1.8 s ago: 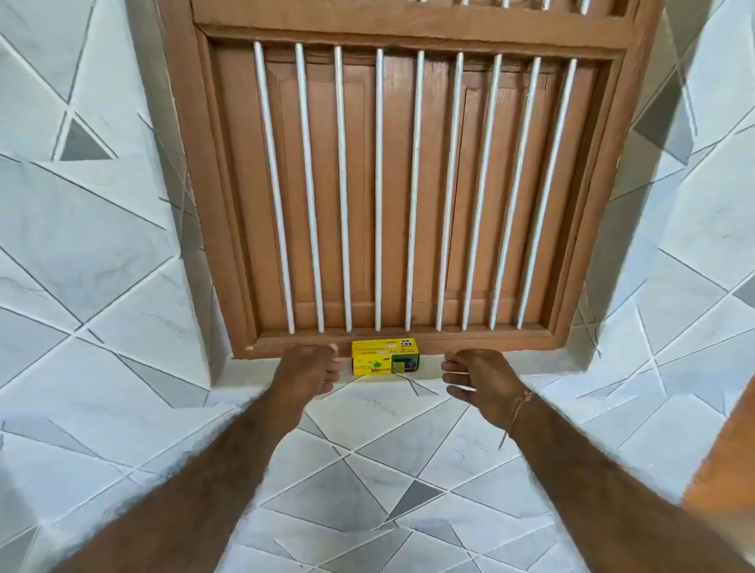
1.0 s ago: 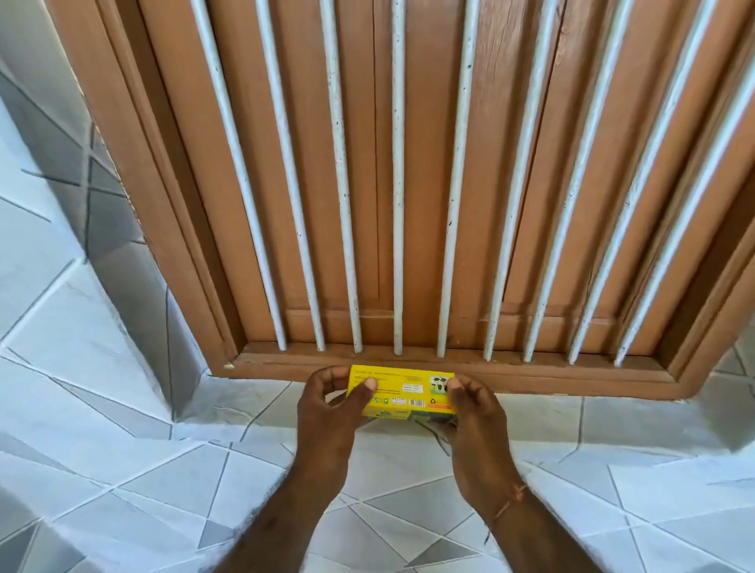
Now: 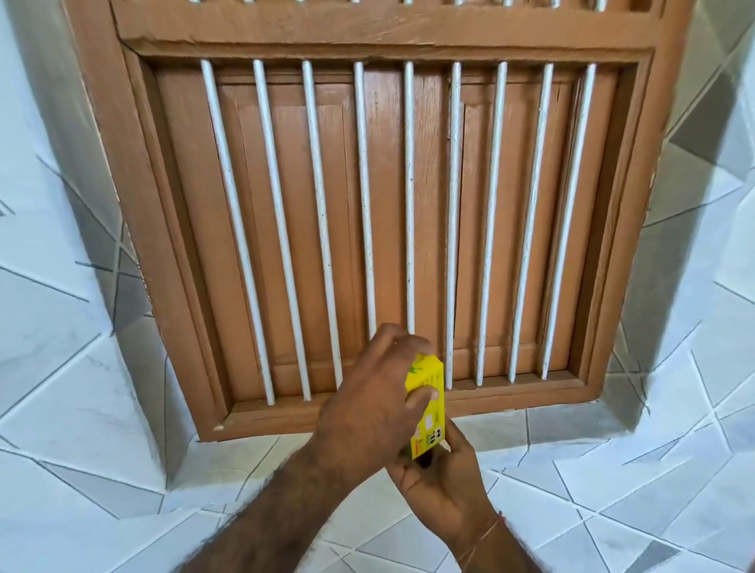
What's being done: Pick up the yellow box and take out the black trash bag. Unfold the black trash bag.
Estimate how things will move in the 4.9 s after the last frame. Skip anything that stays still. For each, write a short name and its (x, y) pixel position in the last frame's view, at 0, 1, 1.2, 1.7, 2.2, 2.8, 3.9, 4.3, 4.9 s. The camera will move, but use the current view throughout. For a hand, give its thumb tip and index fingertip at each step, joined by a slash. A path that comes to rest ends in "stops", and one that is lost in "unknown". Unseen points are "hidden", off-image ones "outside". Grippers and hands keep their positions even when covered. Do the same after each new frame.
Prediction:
yellow cardboard box: (426, 404) (371, 453) stops
roll of black trash bags: (425, 458) (458, 454) (449, 453) (445, 498) (449, 520) (476, 471) (469, 463) (476, 472) (452, 469)
black trash bag: hidden hidden hidden (396, 451) (349, 529) (336, 522) (351, 519) (376, 498) (402, 528)
left hand: (436, 381)/(437, 344) (416, 419)/(406, 403) (424, 430)/(423, 453) (356, 414)/(369, 436) (296, 429)/(297, 402) (352, 475)/(341, 491) (398, 464)/(385, 471) (369, 458)/(363, 459) (423, 448)/(419, 441)
right hand: (423, 408)/(400, 409) (467, 458)/(472, 414) (447, 462)/(454, 417) (414, 471)/(404, 453) (411, 494)/(396, 478) (451, 473)/(432, 458) (443, 457)/(430, 455) (438, 440)/(430, 440) (427, 428)/(408, 426)

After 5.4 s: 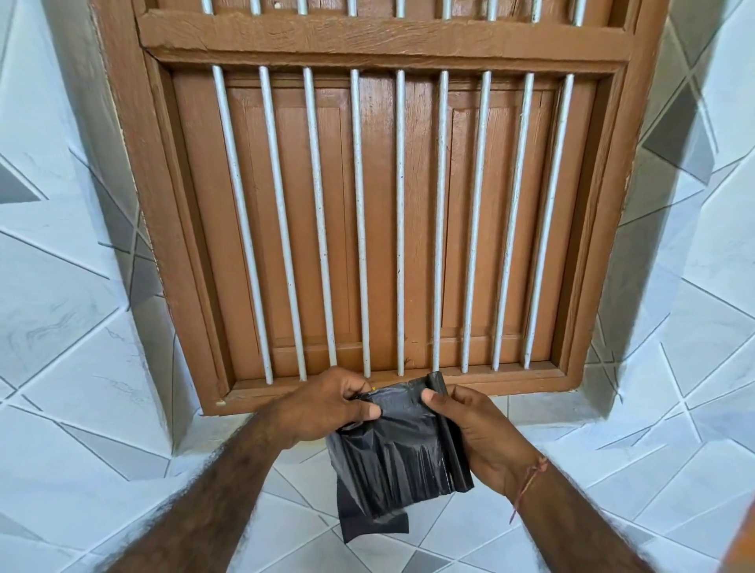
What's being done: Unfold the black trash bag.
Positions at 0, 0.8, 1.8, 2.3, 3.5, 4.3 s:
yellow cardboard box: (320, 398) (320, 398) (323, 396) (397, 400) (385, 391) (384, 383)
roll of black trash bags: (451, 432) (431, 391) (470, 430) (457, 365) hidden hidden
black trash bag: (387, 461) (391, 491) (340, 499) (354, 490) (377, 477) (373, 475)
left hand: (383, 408)/(380, 418) (399, 398)/(383, 425) (351, 410)/(386, 391) (390, 425)/(403, 371) (405, 417)/(397, 375) (396, 407)/(398, 357)
right hand: (422, 395)/(417, 400) (404, 379)/(400, 394) (460, 400)/(462, 400) (470, 355)/(482, 347) (419, 364)/(424, 365) (396, 382)/(393, 380)

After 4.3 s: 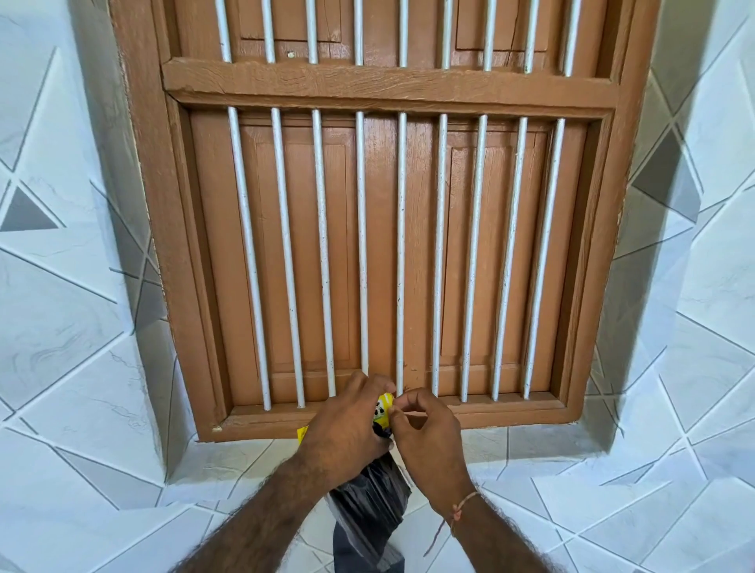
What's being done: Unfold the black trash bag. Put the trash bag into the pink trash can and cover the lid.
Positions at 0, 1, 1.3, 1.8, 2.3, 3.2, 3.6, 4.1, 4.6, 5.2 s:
yellow cardboard box: (382, 412) (379, 437) stops
black trash bag: (369, 508) (298, 454) (297, 423) (265, 528) outside hidden hidden hidden hidden hidden
left hand: (394, 437)/(396, 386) (257, 349)/(260, 351) (273, 310)/(281, 316) (135, 429)/(83, 393) outside unknown
right hand: (394, 411)/(391, 409) (373, 402)/(388, 405) (276, 535)/(288, 521) outside outside unknown

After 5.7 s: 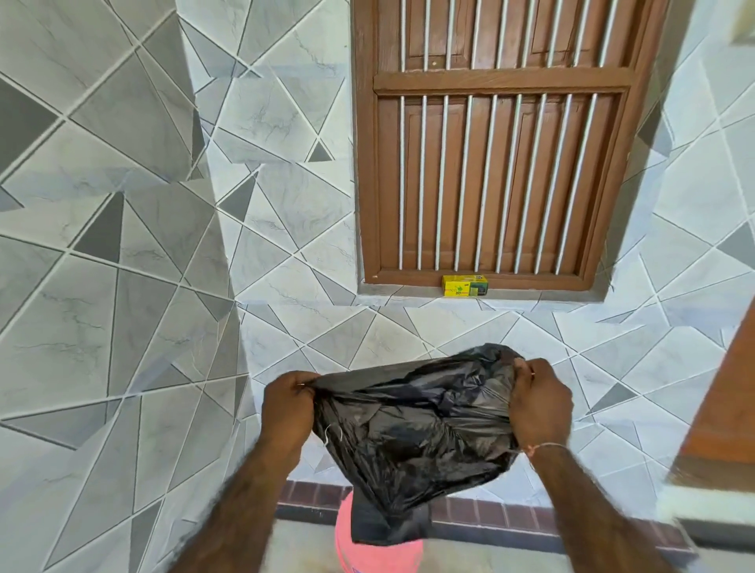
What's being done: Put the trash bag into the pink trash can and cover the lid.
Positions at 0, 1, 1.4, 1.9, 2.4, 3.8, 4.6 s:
black trash bag: (410, 431) (362, 434) (385, 425) (392, 363) (394, 503) (441, 442) (333, 431)
left hand: (308, 394)/(324, 378) (289, 399)/(277, 390) (279, 416)/(274, 409) (268, 342)/(266, 330) (291, 460)/(284, 441) (352, 427)/(350, 416) (275, 413)/(284, 398)
right hand: (523, 360)/(521, 379) (438, 415)/(428, 406) (495, 394)/(491, 378) (511, 337)/(509, 325) (493, 455)/(502, 452) (506, 402)/(507, 364) (378, 402)/(383, 378)

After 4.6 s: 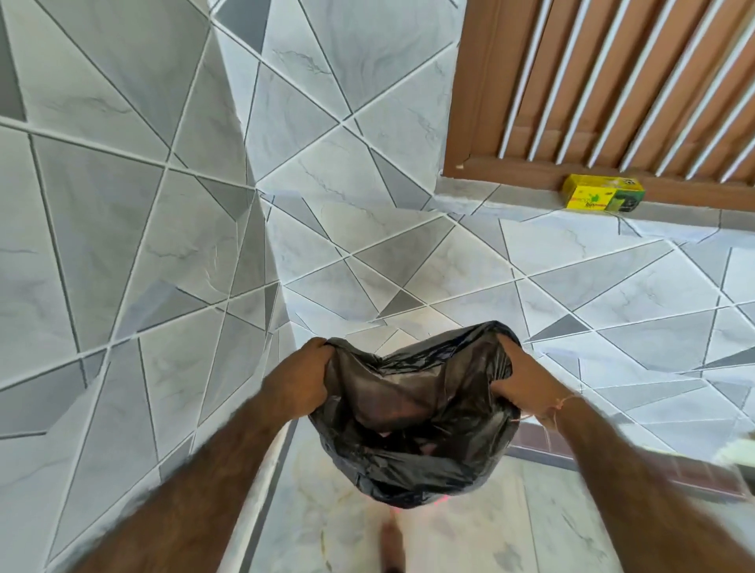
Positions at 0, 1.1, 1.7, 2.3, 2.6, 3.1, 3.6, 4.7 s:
black trash bag: (413, 416) (413, 428) (431, 431) (451, 428) (451, 430) (444, 441) (436, 450) (432, 468)
left hand: (329, 381)/(339, 356) (344, 386)/(352, 361) (371, 397)/(377, 374) (401, 420)/(417, 398) (408, 419)/(422, 401) (399, 434)/(401, 410) (399, 446)/(401, 419) (379, 457)/(376, 446)
right hand: (485, 386)/(483, 338) (491, 422)/(496, 372) (491, 418)/(506, 383) (485, 431)/(497, 396) (476, 430)/(495, 402) (480, 443)/(495, 430) (469, 462)/(474, 441) (471, 496)/(491, 486)

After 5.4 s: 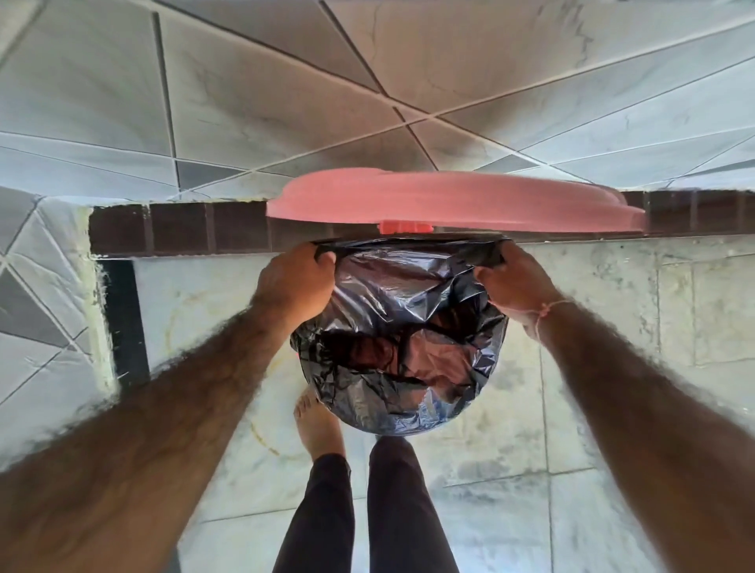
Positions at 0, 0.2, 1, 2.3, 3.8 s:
pink trash can lid: (454, 202) (454, 202) (454, 202) (454, 202) (406, 353)
left hand: (328, 249)/(323, 262) (330, 256)/(327, 286) (269, 335)/(280, 339) (334, 290)/(335, 314) (350, 346)/(344, 327)
right hand: (477, 269)/(474, 259) (499, 285)/(482, 269) (524, 345)/(513, 331) (473, 295)/(464, 287) (467, 367)/(460, 330)

